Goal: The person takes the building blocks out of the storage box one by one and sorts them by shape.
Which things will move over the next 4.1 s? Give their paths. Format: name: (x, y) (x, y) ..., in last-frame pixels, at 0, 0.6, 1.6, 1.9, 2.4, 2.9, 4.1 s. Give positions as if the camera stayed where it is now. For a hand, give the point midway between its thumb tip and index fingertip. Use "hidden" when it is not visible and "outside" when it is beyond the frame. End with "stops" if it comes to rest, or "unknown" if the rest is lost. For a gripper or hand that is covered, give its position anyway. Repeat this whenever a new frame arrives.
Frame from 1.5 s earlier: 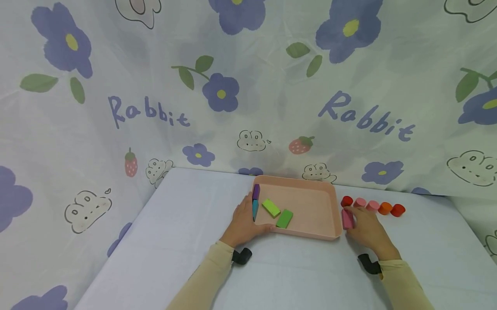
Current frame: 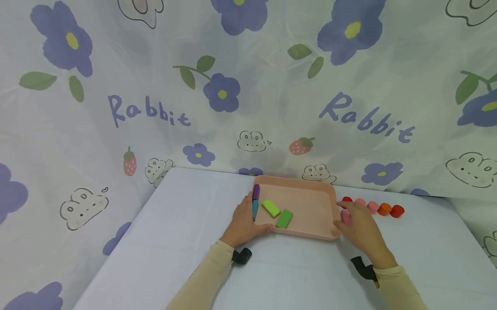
green rectangular block: (284, 219) (284, 219) (284, 219) (284, 219) (283, 219) (285, 217) (294, 214)
right hand: (329, 215) (308, 218) (280, 216) (276, 219) (274, 220) (276, 218) (284, 217)

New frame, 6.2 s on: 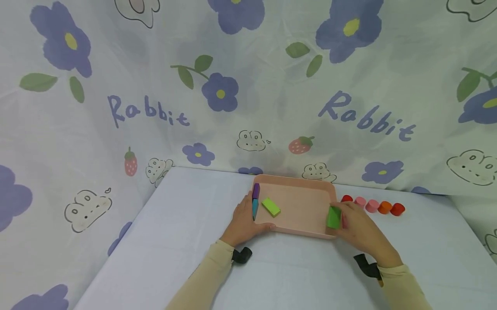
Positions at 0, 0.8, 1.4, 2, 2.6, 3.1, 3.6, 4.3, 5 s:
green rectangular block: (334, 218) (349, 218) (356, 219) (361, 219) stops
right hand: (322, 219) (341, 220) (347, 222) (352, 223) (354, 224) (354, 224) (354, 223) (344, 217) (330, 213)

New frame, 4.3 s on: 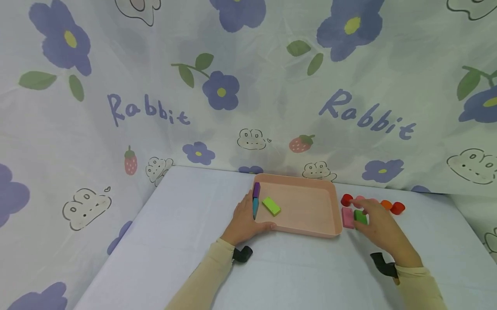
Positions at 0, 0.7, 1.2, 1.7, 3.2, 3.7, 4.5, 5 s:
right hand: (344, 216) (330, 212) (315, 209) (299, 206) (263, 208) (260, 208) (261, 209) (264, 208)

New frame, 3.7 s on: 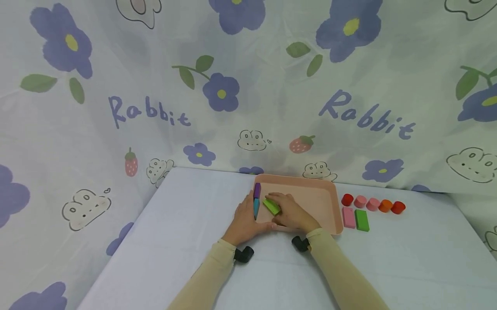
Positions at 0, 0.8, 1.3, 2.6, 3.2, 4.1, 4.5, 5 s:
lime rectangular block: (272, 206) (272, 207) (275, 208) (292, 207) (304, 209) (323, 212) (331, 214) (340, 215)
right hand: (261, 209) (262, 209) (265, 209) (281, 211) (293, 212) (312, 215) (320, 218) (330, 217)

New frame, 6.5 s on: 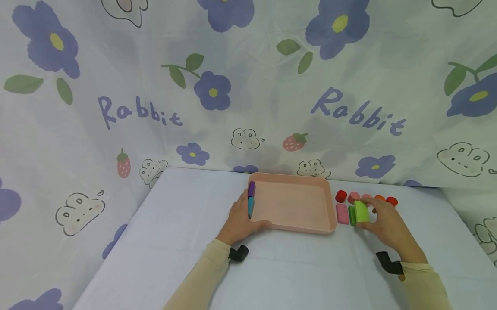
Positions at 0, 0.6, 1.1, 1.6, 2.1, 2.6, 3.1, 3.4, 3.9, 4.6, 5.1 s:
right hand: (353, 215) (360, 216) (363, 217) (362, 219) (362, 219) (363, 219) (363, 216) (360, 214) (352, 211) (338, 210) (325, 209)

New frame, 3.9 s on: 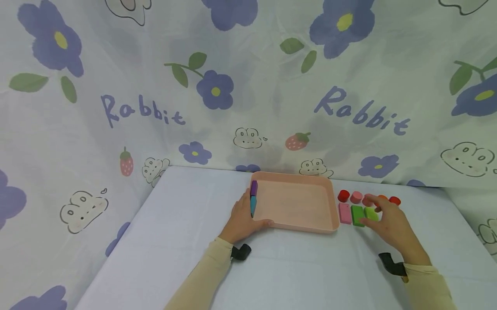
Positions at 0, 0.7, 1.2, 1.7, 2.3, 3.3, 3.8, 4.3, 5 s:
right hand: (355, 211) (341, 210) (328, 209) (308, 205) (288, 194) (251, 203) (245, 204) stops

